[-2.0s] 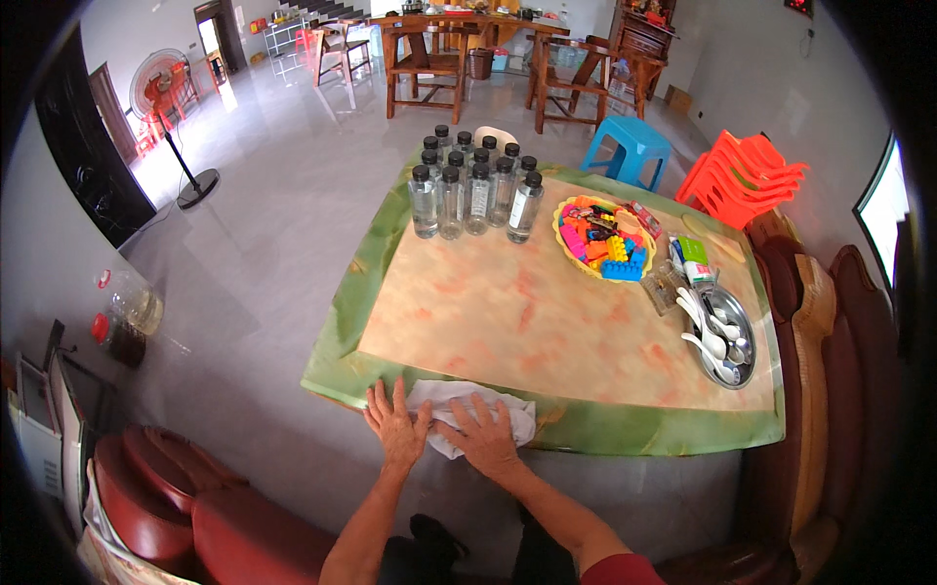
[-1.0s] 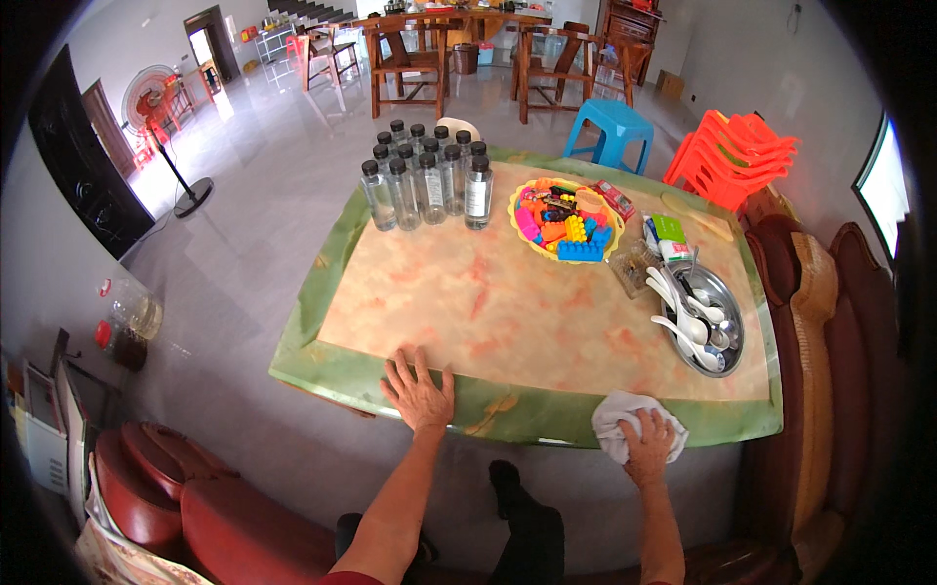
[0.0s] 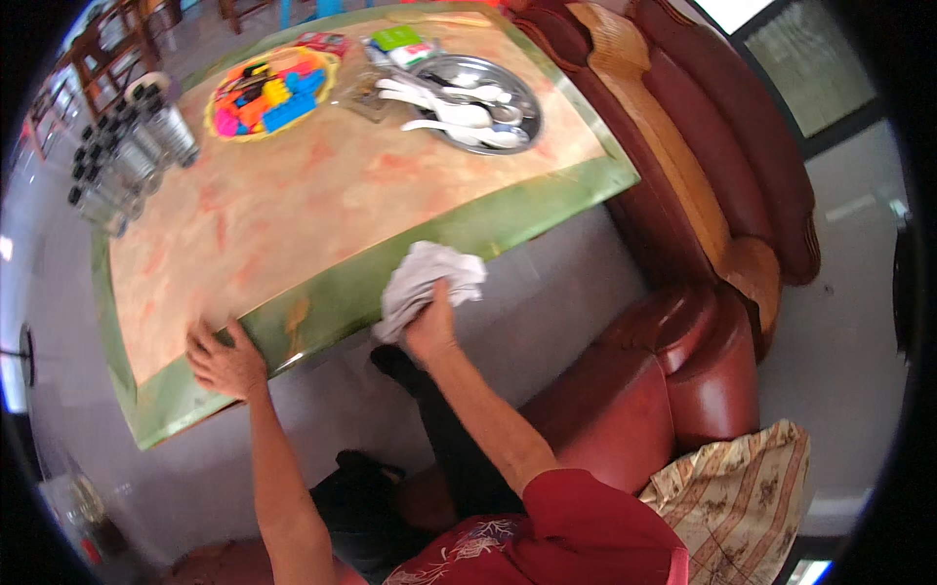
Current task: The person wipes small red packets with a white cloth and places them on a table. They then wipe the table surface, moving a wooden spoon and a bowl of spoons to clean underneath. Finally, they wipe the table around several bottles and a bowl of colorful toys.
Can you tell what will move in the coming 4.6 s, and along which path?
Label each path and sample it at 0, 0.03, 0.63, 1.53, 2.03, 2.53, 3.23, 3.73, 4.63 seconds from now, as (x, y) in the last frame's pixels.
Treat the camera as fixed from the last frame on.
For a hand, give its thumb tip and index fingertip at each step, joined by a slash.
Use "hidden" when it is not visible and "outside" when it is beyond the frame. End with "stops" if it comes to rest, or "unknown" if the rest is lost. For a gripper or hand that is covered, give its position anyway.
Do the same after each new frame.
white cloth: (427, 285) (423, 287) (529, 228) (525, 215) (275, 326) (165, 404) (228, 320) (237, 201) (124, 305)
left hand: (230, 318)/(199, 319) (227, 319)/(197, 321) (212, 327)/(185, 328) (237, 318)/(204, 320) (198, 381)/(174, 388) (224, 465)/(225, 463) (173, 451)/(158, 452) (140, 400)/(127, 399) (148, 392)/(158, 406)
right hand: (448, 275)/(424, 267) (437, 279)/(414, 271) (540, 212)/(529, 209) (508, 223)/(521, 193) (297, 366)/(254, 359) (181, 431)/(170, 439) (231, 352)/(205, 337) (221, 226)/(213, 198) (125, 345)/(109, 326)

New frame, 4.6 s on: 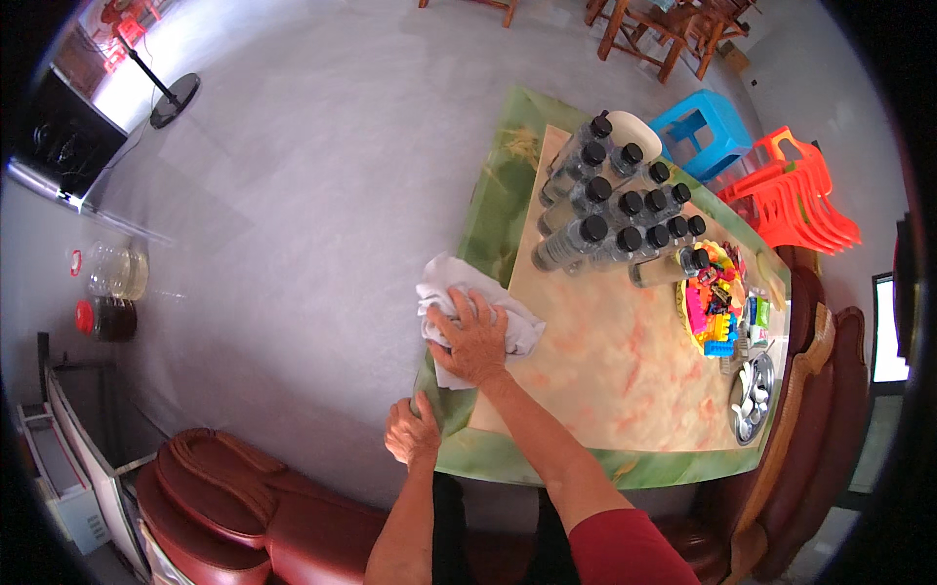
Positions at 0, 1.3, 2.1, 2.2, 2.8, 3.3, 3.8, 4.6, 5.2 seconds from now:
white cloth: (474, 314) (456, 310) (530, 370) (557, 355) (644, 368) (681, 440) (612, 455) (542, 365) (483, 284)
left hand: (420, 395)/(411, 406) (417, 400)/(396, 395) (411, 381)/(401, 375) (437, 356)/(415, 348) (428, 325)/(397, 329) (420, 319)/(384, 318) (420, 319)/(380, 317) (439, 333)/(413, 332) (361, 356)/(366, 365)
right hand: (435, 342)/(434, 312) (431, 350)/(436, 344) (497, 390)/(502, 358) (523, 370)/(536, 337) (617, 363)/(642, 341) (674, 427)/(693, 424) (582, 451)/(613, 437) (513, 374)/(528, 338) (435, 280)/(450, 269)

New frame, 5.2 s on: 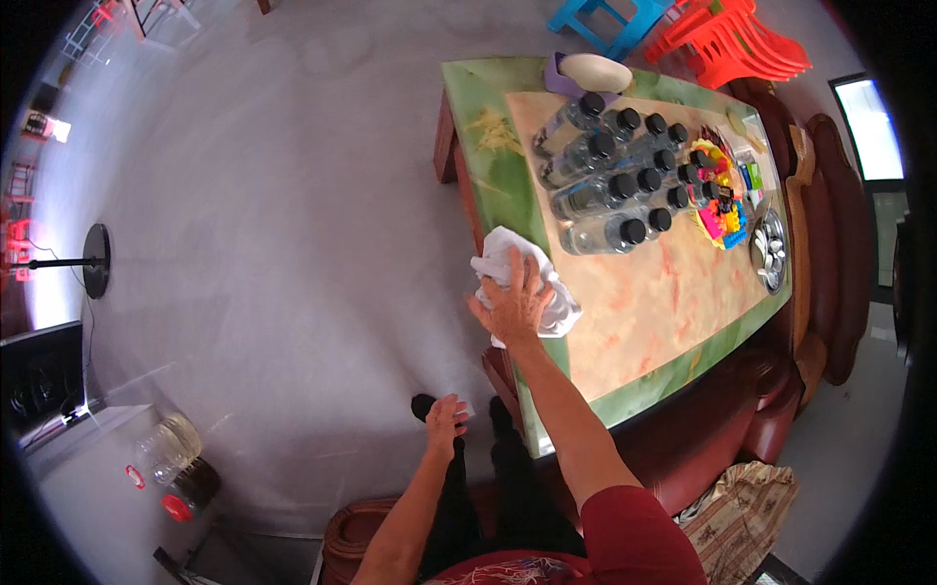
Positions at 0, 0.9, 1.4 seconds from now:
white cloth: (523, 284) (480, 110) (483, 126)
left hand: (451, 396)/(455, 396) (399, 346)/(405, 353) (399, 371)/(403, 376)
right hand: (479, 302)/(487, 285) (452, 128)/(446, 103) (453, 129)/(458, 102)

